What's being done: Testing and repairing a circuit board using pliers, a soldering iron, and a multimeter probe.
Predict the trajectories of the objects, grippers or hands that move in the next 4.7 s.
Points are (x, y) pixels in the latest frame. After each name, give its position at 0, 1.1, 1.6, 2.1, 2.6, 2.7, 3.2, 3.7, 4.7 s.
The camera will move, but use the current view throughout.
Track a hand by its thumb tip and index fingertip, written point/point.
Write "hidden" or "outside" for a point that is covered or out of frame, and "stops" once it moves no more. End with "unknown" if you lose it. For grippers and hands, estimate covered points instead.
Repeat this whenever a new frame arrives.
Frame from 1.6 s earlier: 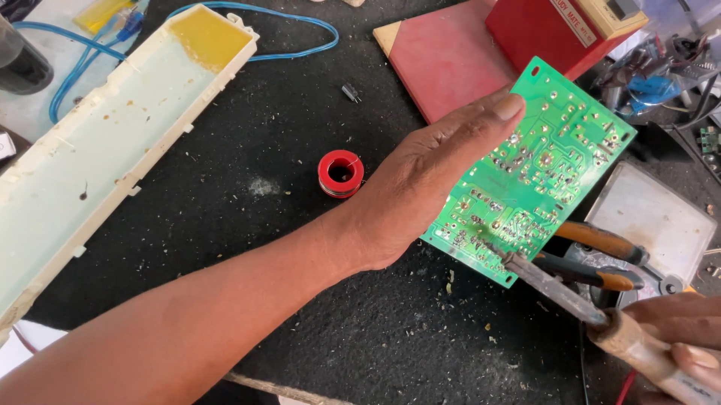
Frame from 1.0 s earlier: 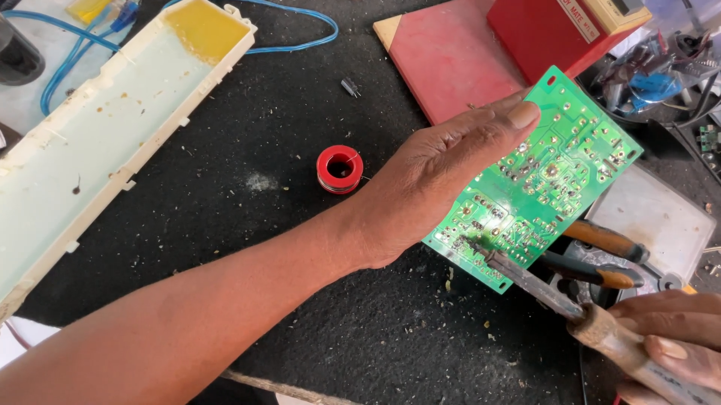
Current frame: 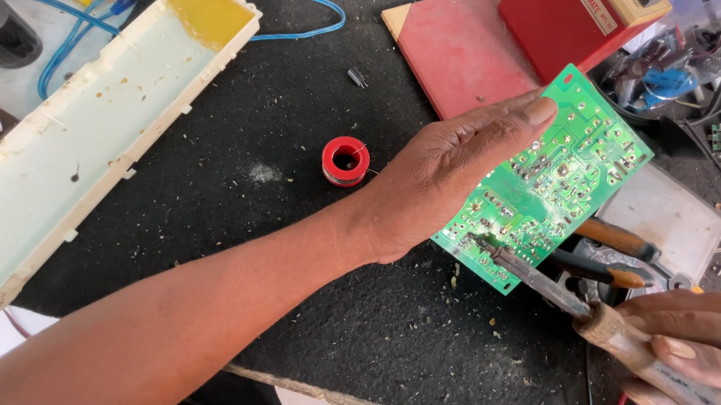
green circuit board: (543, 181) (543, 182) (543, 181) (543, 182) (542, 181) (543, 180) (543, 181) (541, 178) (531, 161)
wooden-handled soldering iron: (599, 323) (599, 325) (600, 325) (599, 328) (604, 332) (610, 329) (601, 325) (616, 333) (645, 332)
left hand: (528, 130)/(558, 100) (528, 129)/(558, 99) (530, 128)/(560, 98) (525, 129)/(558, 98) (528, 131)/(556, 100) (528, 128)/(556, 99) (530, 130)/(559, 97) (527, 126)/(555, 96) (508, 106)/(528, 76)
right hand: (621, 402)/(645, 328) (620, 399)/(653, 336) (626, 399)/(636, 324) outside/(655, 337) (652, 368)/(622, 329) (654, 381)/(636, 339) (626, 402)/(652, 341) (644, 360)/(631, 324) (659, 327)/(658, 340)

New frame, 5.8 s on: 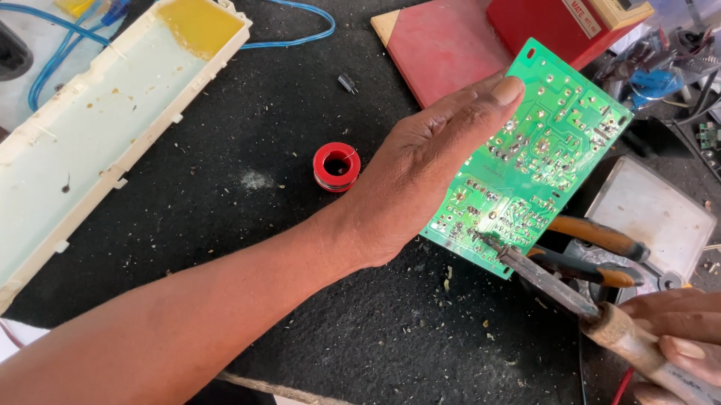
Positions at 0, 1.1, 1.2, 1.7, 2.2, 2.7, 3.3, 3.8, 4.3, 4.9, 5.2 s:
green circuit board: (525, 161) (539, 169) (540, 169) (539, 169) (538, 171) (538, 172) (538, 173) (540, 170) (543, 171) (528, 163) (528, 140)
wooden-handled soldering iron: (607, 323) (614, 321) (614, 321) (610, 321) (606, 321) (606, 322) (611, 322) (627, 322) (612, 321) (637, 336) (636, 331)
left hand: (497, 113)/(518, 79) (528, 117)/(553, 73) (530, 118)/(554, 73) (526, 119)/(551, 74) (526, 122)/(551, 80) (526, 123)/(551, 80) (529, 122)/(555, 81) (529, 115)/(558, 78) (532, 122)/(555, 78) (505, 103)/(535, 76) (515, 89)/(550, 53)
right hand: (629, 389)/(631, 323) (633, 378)/(609, 324) (636, 373)/(598, 319) (646, 340)/(605, 319) (623, 377)/(615, 327) (631, 370)/(625, 319) (640, 382)/(653, 324) (638, 378)/(630, 338) (638, 382)/(641, 326) (670, 393)/(694, 348) (652, 393)/(643, 349)

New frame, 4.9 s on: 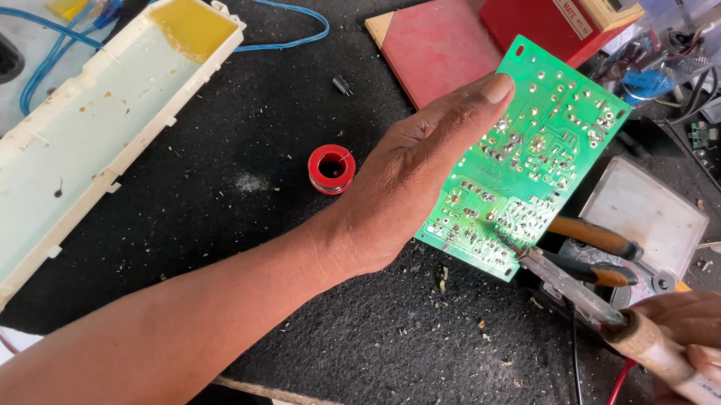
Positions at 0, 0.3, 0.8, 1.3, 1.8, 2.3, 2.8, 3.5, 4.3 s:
green circuit board: (520, 161) (520, 138) (579, 95) (596, 81) (628, 96) (623, 121) (580, 145) (552, 151) (560, 149)
wooden-handled soldering iron: (632, 332) (631, 327) outside outside outside outside outside outside outside
left hand: (497, 101)/(527, 75) (505, 87)/(541, 51) (524, 107)/outside (576, 156)/outside (584, 153)/(600, 56) (558, 157)/(577, 100) (527, 132)/(545, 93) (511, 117)/(525, 92) (514, 117)/(538, 99)
right hand: (665, 388)/(688, 343) (647, 389)/(638, 346) outside (581, 291)/outside (593, 263)/outside (602, 263)/outside (601, 257)/outside (591, 259)/outside outside

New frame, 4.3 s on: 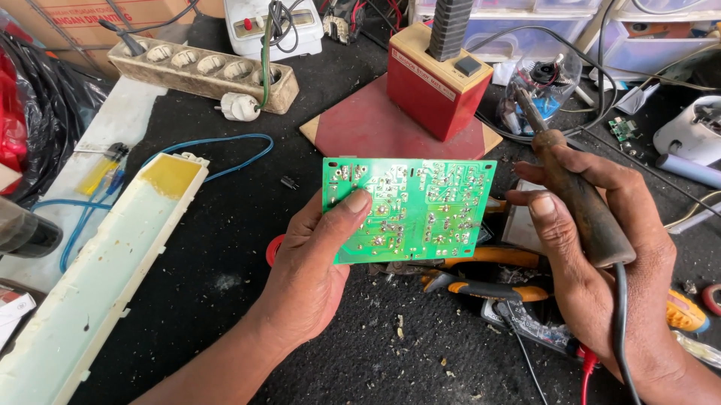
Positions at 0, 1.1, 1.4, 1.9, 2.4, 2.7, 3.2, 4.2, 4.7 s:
green circuit board: (407, 210) (405, 209) (405, 208) (403, 205) (344, 181) (359, 198) (372, 213) (379, 269) (382, 304)
wooden-handled soldering iron: (553, 155) (540, 158) (539, 159) (538, 159) (554, 167) outside outside hidden hidden
left hand: (359, 201)/(384, 178) (352, 197)/(386, 169) (353, 196)/(387, 168) (349, 188)/(381, 168) (303, 168)/(330, 140) (324, 171)/(352, 145) (343, 179)/(351, 153) (364, 231)/(390, 230) (386, 269)/(409, 275)
right hand: (543, 205)/(559, 162) (536, 205)/(550, 166) (533, 207)/(546, 167) (536, 208)/(546, 168) (541, 199)/(544, 150) outside outside outside outside

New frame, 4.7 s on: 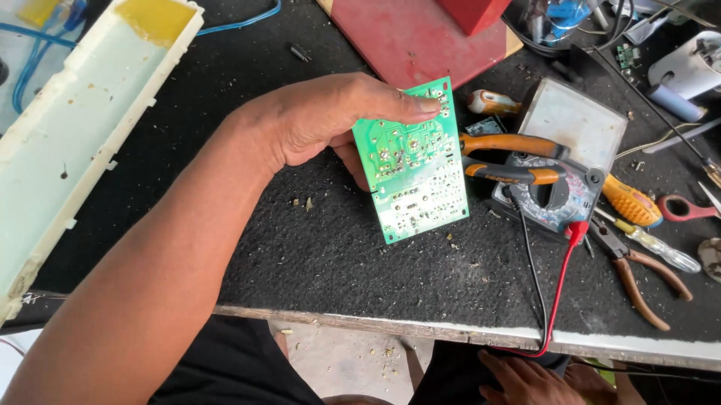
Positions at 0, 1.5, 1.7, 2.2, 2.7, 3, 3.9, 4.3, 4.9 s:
orange and black pliers: (480, 143) (480, 143) (480, 143) (480, 143) (480, 143) (482, 142) (519, 78) (508, 81) (508, 81)
red multimeter probe: hidden (545, 312) (532, 329) (520, 338) (670, 143) (508, 95) outside (573, 29) (520, 130)
black multimeter probe: hidden (526, 242) (508, 247) stops
left hand: (433, 111)/(437, 139) (431, 98)/(437, 138) (434, 97)/(439, 136) (434, 97)/(442, 143) (431, 109)/(443, 137) (427, 121)/(440, 138) (412, 109)/(426, 128) (426, 96)/(405, 131) (427, 137)/(394, 117)
right hand: (485, 382)/(482, 355) outside (666, 244)/(665, 226) (552, 353)/(533, 317) (631, 210)/(613, 186) (486, 187)/(490, 128) (565, 61)/(580, 11) (633, 173)/(652, 188) (540, 165)/(530, 150)

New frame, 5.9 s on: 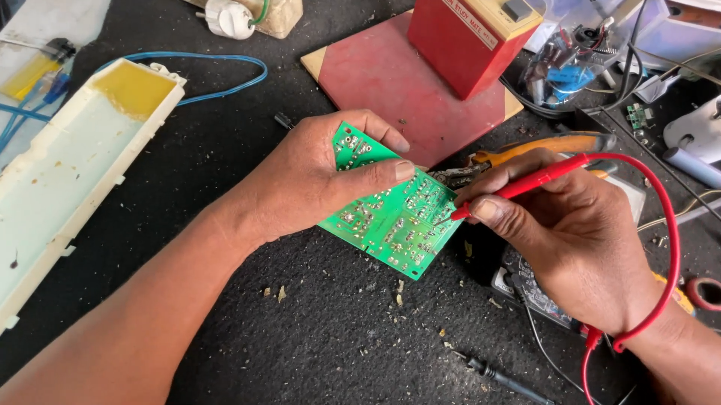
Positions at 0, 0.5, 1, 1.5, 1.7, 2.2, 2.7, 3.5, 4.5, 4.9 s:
red multimeter probe: (520, 187) (529, 197) (513, 203) (522, 200) (521, 199) (522, 197) (525, 196) (519, 201) stops
right hand: (479, 206)/(475, 197) (489, 216)/(491, 206) (472, 224)/(468, 220) (480, 218)/(481, 206) (480, 217)/(476, 208) (482, 212)/(480, 206) (483, 212)/(481, 205) (479, 218)/(480, 209) (478, 222)/(481, 205) (479, 225)/(482, 210)

